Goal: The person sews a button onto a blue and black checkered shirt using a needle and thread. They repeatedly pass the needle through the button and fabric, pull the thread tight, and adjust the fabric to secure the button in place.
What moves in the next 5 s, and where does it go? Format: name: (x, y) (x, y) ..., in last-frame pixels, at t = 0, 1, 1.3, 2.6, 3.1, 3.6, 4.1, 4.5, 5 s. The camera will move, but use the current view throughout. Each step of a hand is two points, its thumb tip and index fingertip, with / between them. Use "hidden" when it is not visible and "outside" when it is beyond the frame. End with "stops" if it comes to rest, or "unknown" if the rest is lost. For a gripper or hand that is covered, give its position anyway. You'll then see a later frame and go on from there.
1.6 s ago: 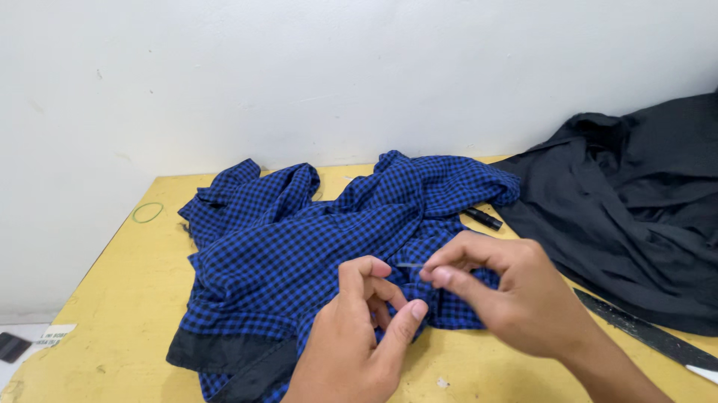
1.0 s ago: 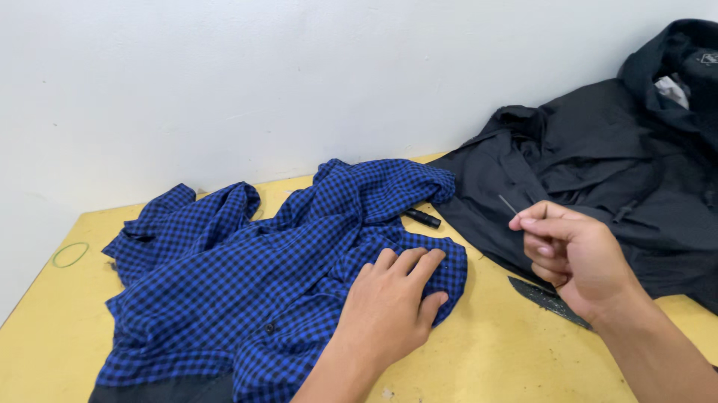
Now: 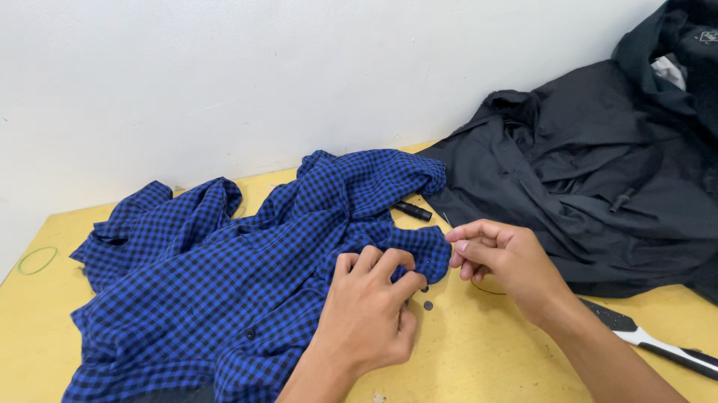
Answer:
blue and black checkered shirt: (256, 275) (237, 284) (237, 284) (237, 278) (223, 282) (234, 284) (238, 280) (241, 284) (229, 289)
threaded sewing needle: (449, 222) (412, 202) (360, 218) (297, 258) (283, 250) (280, 225) (289, 213) (299, 232) (293, 259)
small dark button: hidden hidden (342, 263) (278, 289) (262, 282) (255, 264) (250, 250) stops
left hand: (407, 310)/(417, 290) (387, 281)/(383, 270) (332, 267)/(345, 269) (264, 295)/(262, 315) (237, 296)/(241, 316) (270, 329)/(268, 326) (263, 309)/(267, 320) (261, 310)/(268, 318) (227, 319)/(235, 323)
right hand: (463, 247)/(449, 243) (422, 234)/(405, 224) (365, 267)/(351, 246) (295, 292)/(297, 281) (284, 284)/(283, 271) (279, 247)/(282, 243) (294, 233)/(291, 223) (314, 264)/(302, 254) (309, 269)/(317, 275)

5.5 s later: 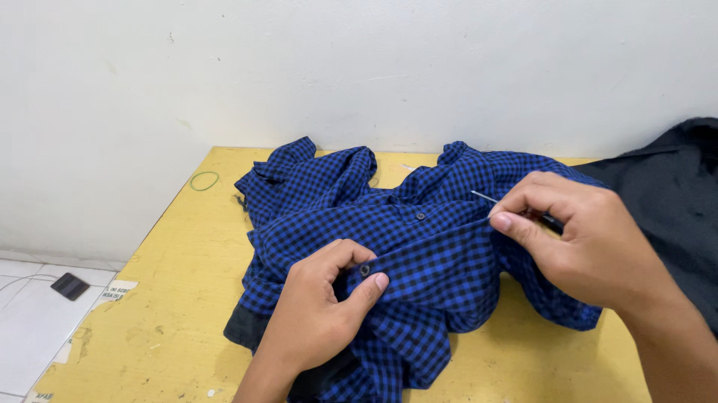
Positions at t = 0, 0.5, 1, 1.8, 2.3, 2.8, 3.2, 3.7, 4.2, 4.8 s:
threaded sewing needle: (486, 198) (515, 167) (511, 166) (485, 191) (473, 197) (474, 158) (480, 148) (486, 137) (482, 139) (470, 139)
left hand: (382, 280)/(368, 266) (338, 232)/(336, 231) (311, 225)/(322, 239) (336, 240)/(338, 235) (444, 264)/(418, 208) (400, 195)/(407, 213) (414, 198)/(412, 195) (411, 193)/(412, 194) (408, 192)/(414, 197) (419, 199)/(421, 194)
right hand: (497, 221)/(502, 218) (525, 192)/(529, 189) (530, 187)/(521, 191) (508, 207)/(505, 219) (505, 220)/(500, 230) (505, 185)/(491, 191) (492, 179)/(485, 180) (499, 172)/(489, 171) (502, 170)/(485, 175) (500, 173)/(479, 165)

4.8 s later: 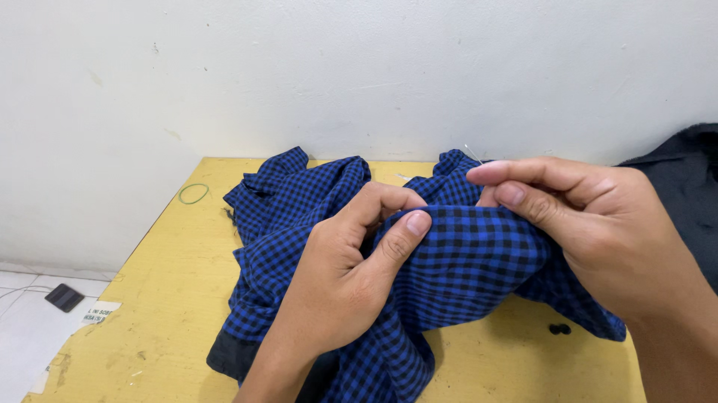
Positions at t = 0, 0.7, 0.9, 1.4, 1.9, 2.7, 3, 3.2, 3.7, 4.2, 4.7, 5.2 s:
threaded sewing needle: (473, 154) (465, 207) (464, 212) (463, 215) (465, 216) (466, 216) (466, 216) (468, 216) hidden hidden hidden hidden
left hand: (421, 220)/(424, 214) (428, 227)/(426, 213) (428, 227)/(425, 214) (430, 228)/(427, 214) (431, 227)/(428, 213) (430, 228)/(430, 214) (431, 228)/(431, 212) (433, 229)/(429, 214) (450, 248)/(440, 222) (469, 258)/(461, 245) (458, 251)/(453, 257) (462, 267)/(461, 277)
right hand: (506, 190)/(483, 181) (505, 210)/(488, 192) (504, 215)/(483, 207) (511, 219)/(494, 218) (512, 222)/(495, 220) (509, 220)/(491, 219) (512, 221)/(494, 221) (513, 222)/(493, 219) (513, 216)/(495, 207) (497, 233)/(478, 214) (503, 243)/(488, 217) (475, 273)/(476, 262)

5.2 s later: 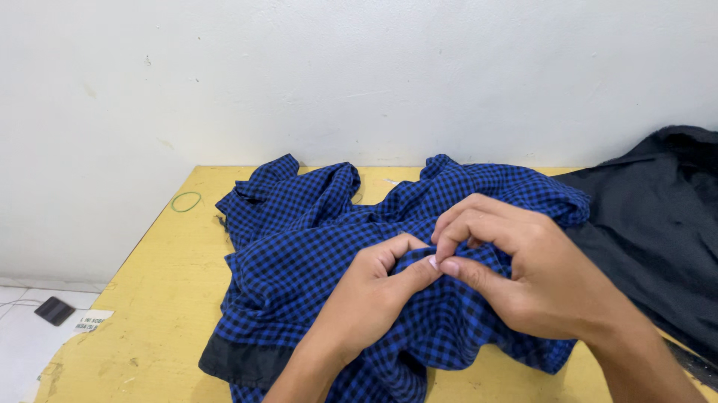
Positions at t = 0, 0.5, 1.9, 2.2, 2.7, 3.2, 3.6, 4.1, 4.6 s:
threaded sewing needle: hidden hidden hidden hidden (424, 261) (429, 260) (435, 261) (451, 243) (423, 283)
small dark button: hidden (404, 233) hidden (411, 243) (420, 254) (429, 262) (435, 265) (448, 264) (431, 279)
left hand: (441, 264)/(440, 274) (449, 296)/(427, 280) (409, 246)/(402, 235) (407, 247)/(413, 236) (409, 255)/(417, 244) (390, 238)/(393, 244) (431, 320)/(409, 314) (425, 307)/(424, 311) (415, 293)/(424, 311)
right hand: (452, 270)/(453, 259) (457, 250)/(455, 247) (429, 275)/(427, 268) (430, 276)/(428, 268) (429, 277)/(426, 267) (431, 275)/(429, 263) (437, 277)/(434, 242) (450, 274)/(442, 259) (429, 290)/(422, 271)

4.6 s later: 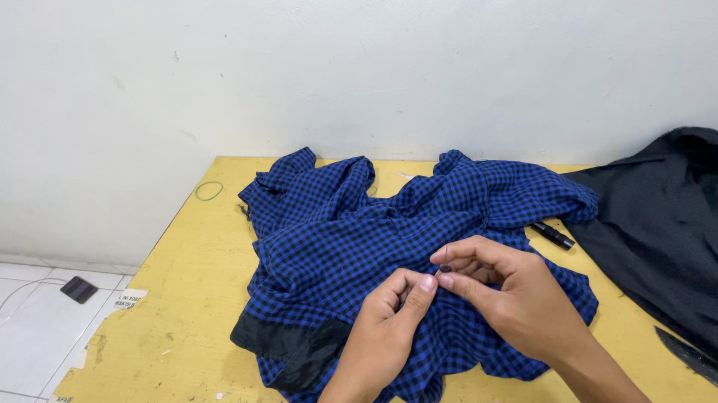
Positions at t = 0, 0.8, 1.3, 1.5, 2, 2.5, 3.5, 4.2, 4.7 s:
threaded sewing needle: (438, 272) (460, 256) (473, 241) (499, 212) (548, 166) (594, 165) (572, 153) (465, 277) (477, 270)
small dark button: (445, 269) (446, 280) (447, 288) (452, 293) (451, 298) (447, 295) (445, 296) (444, 298) (461, 312)
left hand: (430, 282)/(438, 299) (429, 283)/(433, 299) (427, 286)/(433, 295) (438, 296)/(438, 295) (442, 301)/(435, 296) (440, 303)/(436, 294) (449, 308)/(447, 297) (448, 309)/(447, 294) (447, 306)/(446, 311)
right hand: (444, 279)/(437, 261) (466, 277)/(456, 268) (477, 257)/(464, 249) (500, 226)/(481, 223) (542, 187)/(525, 176) (570, 171)/(578, 144) (578, 167)/(559, 164) (461, 312)/(470, 317) (475, 305)/(484, 309)

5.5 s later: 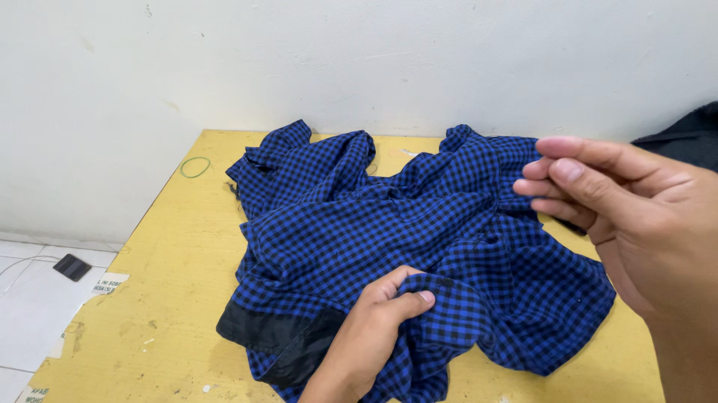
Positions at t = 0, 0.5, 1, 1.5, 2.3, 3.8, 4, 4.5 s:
threaded sewing needle: (551, 182) (608, 116) (489, 239) (466, 249) (453, 242) (455, 248) stops
left hand: (432, 295)/(443, 293) (439, 289)/(444, 294) (441, 294)/(449, 288) (443, 297)/(450, 289) (440, 286)/(446, 287) (447, 307)/(432, 291) (443, 312)/(433, 293) (440, 303)/(443, 298)
right hand: (574, 161)/(547, 145) (613, 155)/(583, 132) (475, 276)/(476, 260) (455, 288)/(453, 273) (452, 286)/(448, 272) (459, 293)/(462, 283) (459, 298)/(464, 289) (464, 296)/(469, 286)

